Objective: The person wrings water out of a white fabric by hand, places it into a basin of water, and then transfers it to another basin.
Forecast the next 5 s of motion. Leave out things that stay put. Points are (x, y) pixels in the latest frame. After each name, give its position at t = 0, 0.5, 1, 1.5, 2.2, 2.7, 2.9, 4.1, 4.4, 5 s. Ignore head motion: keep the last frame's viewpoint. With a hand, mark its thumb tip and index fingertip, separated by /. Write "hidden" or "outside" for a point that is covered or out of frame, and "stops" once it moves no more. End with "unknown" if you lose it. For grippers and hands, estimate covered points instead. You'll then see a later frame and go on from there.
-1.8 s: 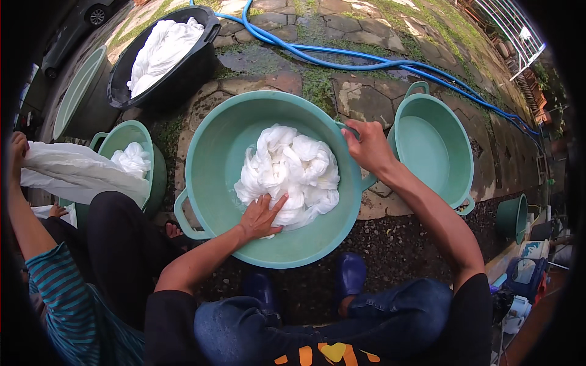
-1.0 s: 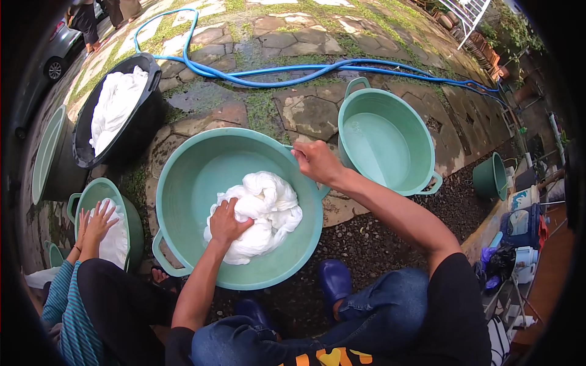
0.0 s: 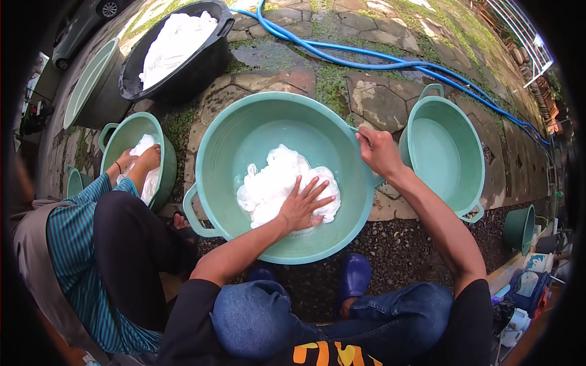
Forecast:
white fabric: (286, 188) (288, 189) (296, 194) (297, 198) (296, 177) (299, 191) (301, 190) (299, 171) stops
green plastic basin with handles: (284, 178) (289, 178) (294, 176) (297, 175) (291, 152) stops
green plastic basin with handles: (444, 157) (444, 157) (444, 157) (444, 157) (444, 157) (444, 157) (445, 159) (423, 201) (417, 198) (427, 206)
left hand: (324, 220)/(336, 199) (308, 225)/(318, 198) (291, 181)/(278, 153) (297, 173)/(280, 163) (279, 173)/(286, 155) (302, 231)/(313, 205) (310, 246)/(316, 209) (348, 236)/(346, 219) (379, 215)/(368, 211) (382, 215)/(377, 209)
right hand: (361, 136)/(364, 138) (358, 136)/(359, 135) (372, 138)/(372, 135) (342, 148)/(341, 125) (339, 164)/(342, 159) (421, 199)/(428, 190) (422, 205)/(423, 200) (409, 240)/(418, 228) (452, 225)/(458, 215) (465, 242)/(471, 223)

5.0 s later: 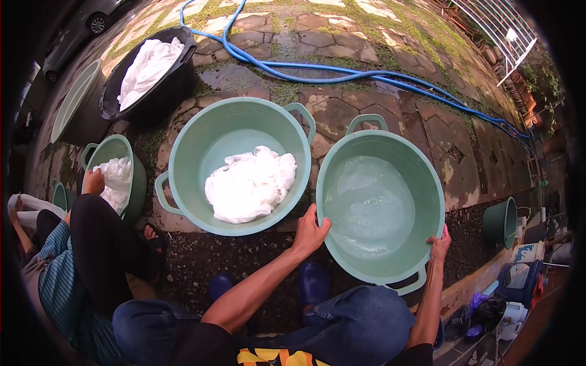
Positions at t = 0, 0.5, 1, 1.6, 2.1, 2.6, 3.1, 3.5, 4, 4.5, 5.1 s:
green plastic basin with handles: (380, 207) (390, 185) (386, 172) (378, 160) (388, 172) (387, 189) (382, 184) stops
left hand: (327, 219)/(322, 213) (324, 218)/(320, 201) (316, 220)/(305, 194) (310, 222)/(296, 195) (328, 220)/(314, 194) (343, 214)/(332, 199) (291, 213)/(294, 201) (255, 196)/(250, 166) (244, 164)/(234, 154) (226, 190)/(222, 175) (249, 206)/(250, 178)
right hand: (430, 239)/(435, 219) (464, 213)/(467, 186) (477, 184)/(473, 152) (478, 151)/(468, 117) (464, 193)/(462, 169) (434, 222)/(436, 208) (432, 199)/(442, 187) (281, 191)/(273, 168) (272, 167)/(278, 155) (262, 194)/(262, 178) (264, 196)/(256, 174)

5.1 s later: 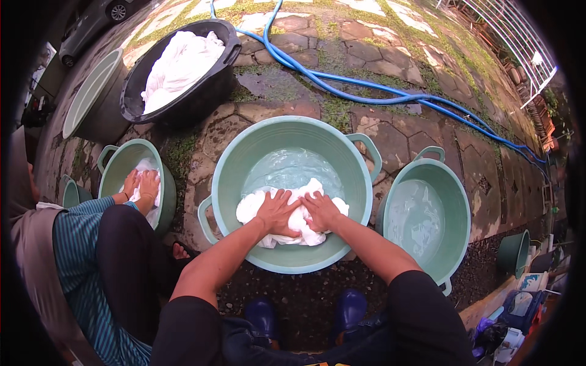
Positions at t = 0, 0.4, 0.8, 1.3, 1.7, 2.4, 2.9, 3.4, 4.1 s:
white fabric: (293, 217) (291, 197) (285, 177) (289, 200) (295, 182) (291, 196) (293, 189) (289, 195) (288, 181)
left hand: (296, 232)/(298, 201) (266, 163)/(256, 157) (247, 154)/(241, 150) (280, 193)/(263, 172) (270, 172)/(272, 159) (299, 195)/(303, 168) (295, 178)/(291, 156) (284, 178)/(281, 167) (258, 148)/(251, 112)
right hand: (309, 220)/(302, 195) (330, 172)/(328, 166) (333, 173)/(334, 168) (301, 196)/(309, 183) (325, 167)/(322, 159) (299, 193)/(306, 173) (297, 203)/(301, 174) (309, 192)/(313, 172) (301, 170)/(285, 152)

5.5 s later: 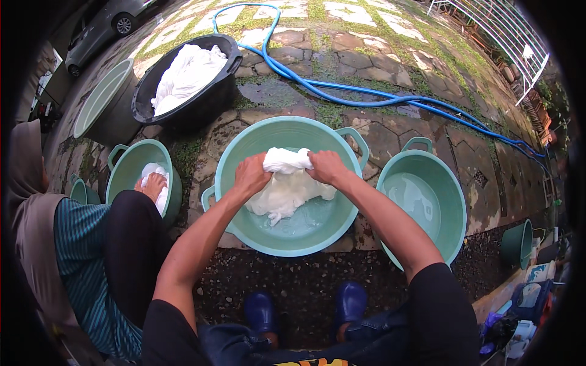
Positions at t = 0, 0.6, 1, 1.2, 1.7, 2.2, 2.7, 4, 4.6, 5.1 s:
white fabric: (287, 183) (292, 202) (293, 194) (293, 193) (293, 194) (294, 193) (294, 198) (291, 173) (300, 192) (297, 193)
left hand: (276, 173)/(273, 164) (298, 202)/(284, 176) (294, 183)/(287, 166) (288, 169)/(280, 159) (295, 174)/(293, 160) (288, 180)/(270, 161) (294, 169)/(289, 164) (267, 175)/(268, 164) (308, 204)/(305, 174) (298, 169)/(296, 158)
right hand: (308, 175)/(313, 165) (304, 203)/(312, 179) (303, 192)/(312, 171) (309, 177)/(316, 157) (297, 177)/(297, 165) (304, 172)/(324, 165) (302, 175)/(312, 174) (314, 188)/(311, 175) (298, 240)/(297, 215) (318, 195)/(319, 181)

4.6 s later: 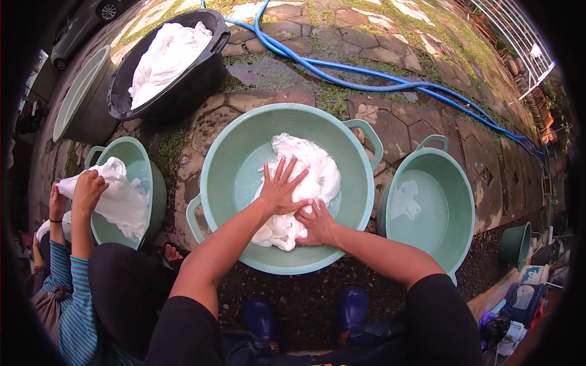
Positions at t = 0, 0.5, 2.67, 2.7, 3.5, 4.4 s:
left hand: (308, 204)/(304, 169) (296, 164)/(293, 150) (296, 177)/(297, 153) (296, 175)/(297, 153) (299, 208)/(281, 167) (301, 232)/(293, 209)
right hand: (296, 243)/(295, 214) (318, 192)/(318, 174) (306, 175)/(309, 151) (307, 175)/(309, 151) (306, 202)/(313, 179) (313, 247)/(313, 229)

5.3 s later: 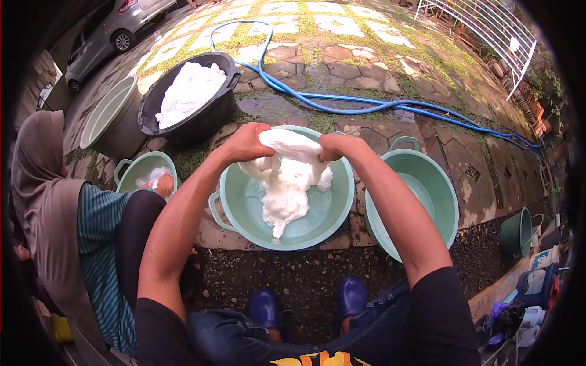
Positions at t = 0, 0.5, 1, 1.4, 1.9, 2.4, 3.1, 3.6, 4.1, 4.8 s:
white fabric: (288, 174) (278, 161) (297, 157) (297, 147) (289, 174) (289, 145) (290, 134) (293, 133) (292, 134) (290, 157)
left hand: (272, 153)/(273, 142) (255, 140)/(262, 108) (295, 167)/(292, 158) (254, 100)/(259, 94) (280, 137)/(276, 125) (295, 146)/(295, 138) (285, 145)/(281, 143) (272, 135)/(268, 140) (277, 152)/(272, 145) (300, 130)/(301, 103)
right hand: (319, 161)/(320, 152) (286, 122)/(285, 111) (292, 93)/(289, 79) (307, 144)/(306, 135) (294, 111)/(286, 106) (308, 72)/(294, 63) (308, 74)/(293, 62) (309, 74)/(292, 61) (306, 80)/(289, 69) (303, 107)/(297, 96)

